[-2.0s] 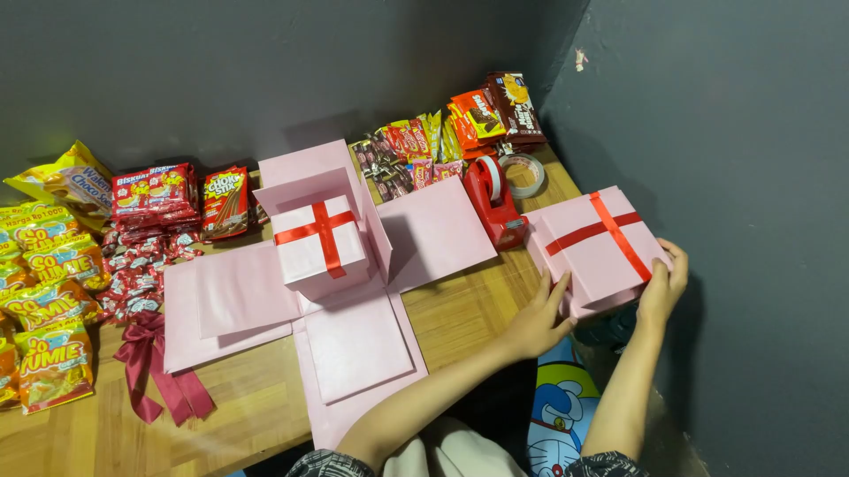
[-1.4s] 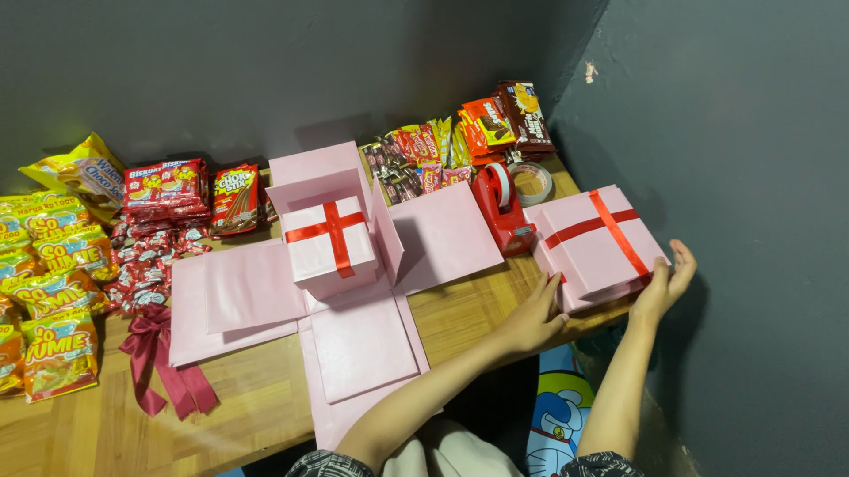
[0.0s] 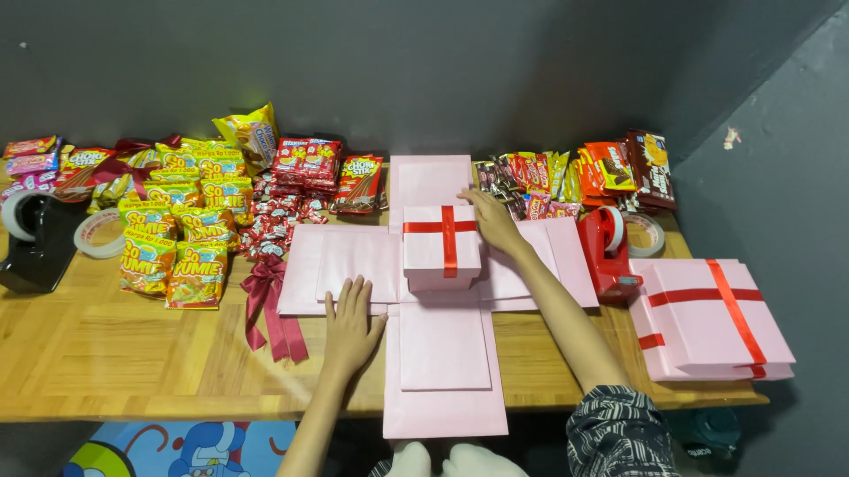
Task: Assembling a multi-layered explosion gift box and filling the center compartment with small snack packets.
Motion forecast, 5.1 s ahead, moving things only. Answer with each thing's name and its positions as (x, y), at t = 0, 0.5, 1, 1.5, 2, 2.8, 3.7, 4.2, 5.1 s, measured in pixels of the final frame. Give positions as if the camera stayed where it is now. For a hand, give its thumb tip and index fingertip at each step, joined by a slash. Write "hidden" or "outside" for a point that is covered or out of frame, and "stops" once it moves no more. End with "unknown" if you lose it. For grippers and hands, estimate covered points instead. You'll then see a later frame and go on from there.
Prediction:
smaller pink lid with red ribbon: (442, 238) (442, 238) (439, 237) (445, 216) (653, 209) (715, 298) (733, 298) stops
left hand: (386, 315)/(369, 284) (391, 315)/(369, 282) (391, 316)/(370, 283) (392, 316)/(370, 282) (388, 317)/(365, 279) (385, 315)/(364, 278) (414, 301)/(420, 262) (388, 289)/(382, 260) (408, 338)/(409, 334)
right hand: (477, 208)/(458, 197) (465, 207)/(456, 199) (440, 288)/(412, 217) (449, 259)/(420, 187) (665, 258)/(672, 171) (756, 345)/(703, 264) (465, 274)/(465, 238) (479, 246)/(467, 236) (442, 284)/(416, 231)

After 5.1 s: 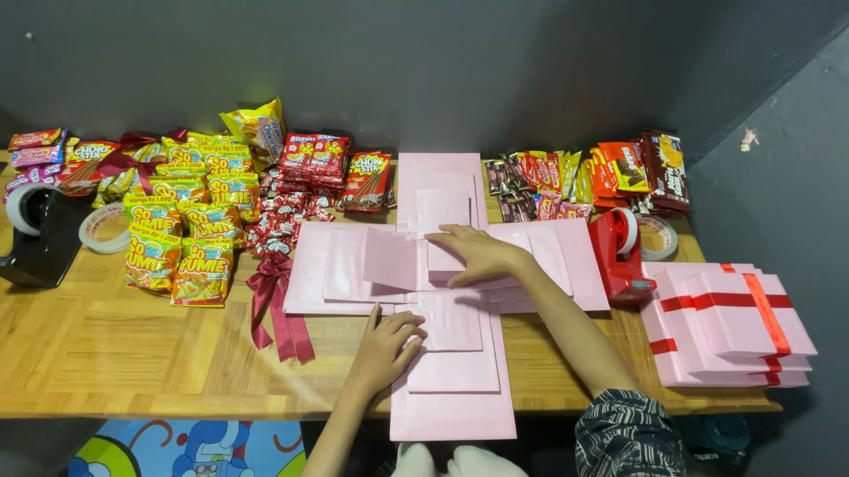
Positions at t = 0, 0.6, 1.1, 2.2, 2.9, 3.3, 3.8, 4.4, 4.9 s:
tiny plain pink lid: (446, 256) (538, 213) (811, 276) (766, 299) stops
left hand: (420, 345)/(421, 340) (426, 346)/(428, 340) (427, 345)/(427, 337) (410, 326)/(417, 321) (413, 253)/(396, 227) (414, 252)/(397, 231) (417, 254)/(399, 229) (351, 206)/(342, 196) (318, 200)/(292, 202)
right hand: (455, 290)/(429, 236) (537, 250)/(545, 171) (821, 328)/(825, 245) (564, 336)/(564, 284) (469, 236)/(457, 208) stops

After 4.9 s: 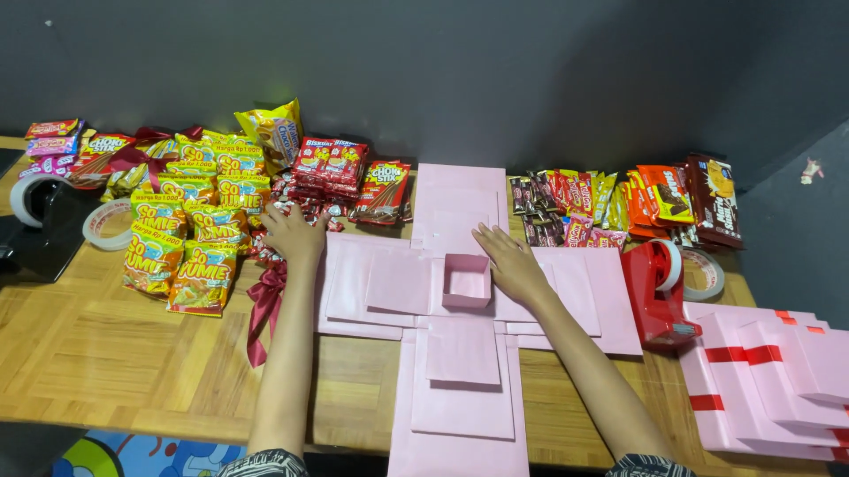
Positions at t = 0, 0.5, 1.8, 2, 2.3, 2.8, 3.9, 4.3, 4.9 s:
bunch of small red candy packets: (285, 219) (284, 204) (431, 229) (418, 213) (408, 203) (437, 215) (448, 223) (444, 227) (423, 230)
small red and white candy packet: hidden hidden (465, 216) (468, 231) (459, 271) hidden (466, 288) stops
small red and white candy packet: hidden hidden hidden hidden hidden hidden (484, 200) (479, 208) (480, 233)
left hand: (326, 213)/(299, 214) (286, 202)/(286, 200) (451, 219)/(460, 203) (437, 200)/(444, 180) (418, 175)/(418, 157) (452, 187)/(455, 168) (465, 192)/(467, 179) (468, 210)/(470, 186) (446, 210)/(444, 197)
right hand: (486, 260)/(473, 235) (487, 259)/(473, 234) (463, 227)/(466, 211) (471, 239)/(468, 231) (464, 278)/(462, 273) (460, 274)/(455, 277) (474, 205)/(485, 197) (477, 227)/(478, 204) (483, 242)/(480, 232)

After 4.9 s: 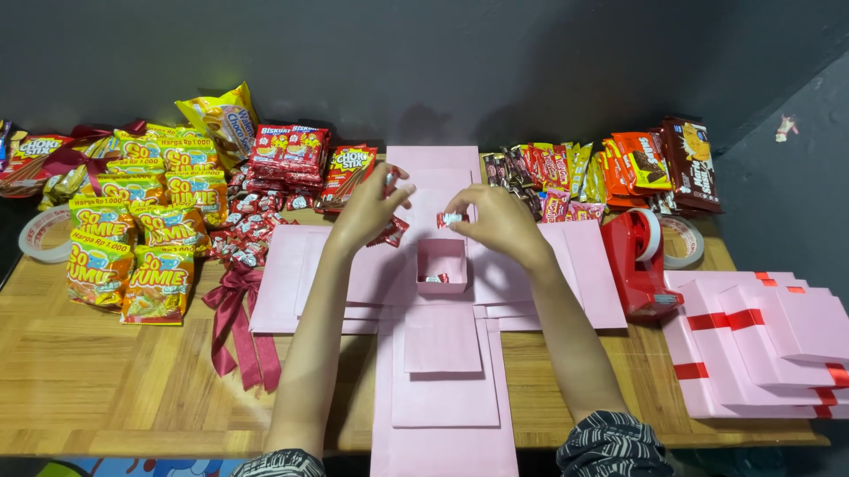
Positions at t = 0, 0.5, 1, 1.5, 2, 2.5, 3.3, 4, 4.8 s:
bunch of small red candy packets: (390, 220) (380, 211) (383, 222) (397, 251) (388, 239) (387, 238) (385, 236) (386, 232) (401, 237)
small red and white candy packet: (450, 219) (431, 272) (431, 273) (433, 272) (433, 272) (433, 272) hidden hidden hidden
small red and white candy packet: hidden hidden hidden (424, 210) (435, 203) (437, 248) (432, 265) stops
left hand: (412, 197)/(410, 183) (385, 170)/(396, 156) (393, 180)/(410, 165) (435, 226)/(434, 171) (422, 211)/(420, 218) (414, 197)/(416, 198) (414, 198)/(418, 195) (412, 187)/(414, 189) (439, 201)/(434, 205)
right hand: (455, 228)/(452, 217) (436, 271)/(433, 268) (433, 273)/(427, 273) (438, 215)/(433, 203) (443, 217)/(445, 203) (445, 252)/(447, 246) (445, 253)/(437, 258) (427, 254)/(428, 244) (440, 221)/(451, 197)

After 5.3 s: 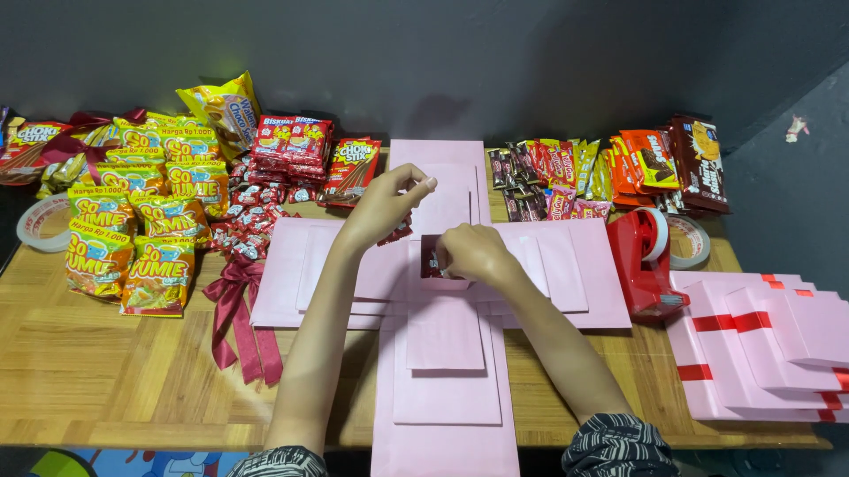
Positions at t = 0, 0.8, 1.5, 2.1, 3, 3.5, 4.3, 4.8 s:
bunch of small red candy packets: (398, 228) (415, 204) (398, 204) (397, 197) (395, 186) (423, 183) hidden hidden
small red and white candy packet: hidden (422, 214) (447, 180) (447, 191) (441, 259) hidden hidden hidden
small red and white candy packet: hidden hidden hidden hidden hidden (445, 191) (443, 185) (446, 236)
left hand: (432, 185)/(428, 194) (411, 152)/(426, 163) (399, 145)/(419, 169) (439, 190)/(435, 198) (392, 176)/(409, 153) (436, 190)/(433, 166) (437, 183)/(436, 196) (420, 204)/(434, 209)
right hand: (448, 277)/(449, 267) (420, 226)/(426, 209) (464, 180)/(470, 169) (446, 206)/(445, 176) (455, 271)/(454, 256) (444, 214)/(447, 191) (448, 194)/(452, 185) (455, 239)/(447, 233)

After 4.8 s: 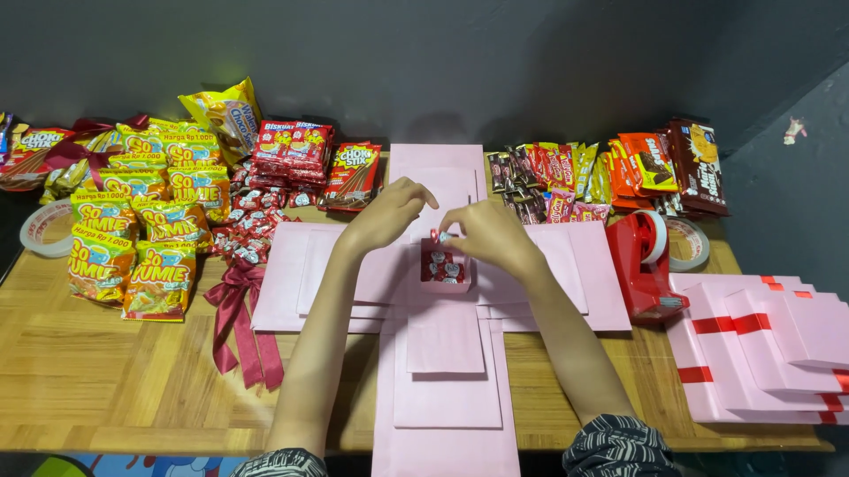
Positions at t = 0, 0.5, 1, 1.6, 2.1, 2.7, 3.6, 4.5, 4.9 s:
small red and white candy packet: (444, 238) (442, 265) hidden hidden hidden hidden hidden hidden hidden
small red and white candy packet: hidden (416, 194) (433, 214) (432, 267) (433, 265) (432, 270) hidden hidden hidden
left hand: (419, 207)/(433, 211) (420, 204)/(429, 181) (427, 224)/(431, 189) (419, 215)/(420, 189) (327, 160)/(322, 143) (303, 171)/(302, 165) (230, 237)/(240, 216) (293, 259)/(279, 204) (286, 236)/(279, 209)
right hand: (453, 241)/(446, 235) (457, 260)/(457, 253) (450, 210)/(433, 202) (441, 283)/(437, 269) (445, 281)/(439, 271) (430, 260)/(433, 253) (332, 367)/(328, 320) (333, 364)/(344, 327) (332, 365)/(341, 329)

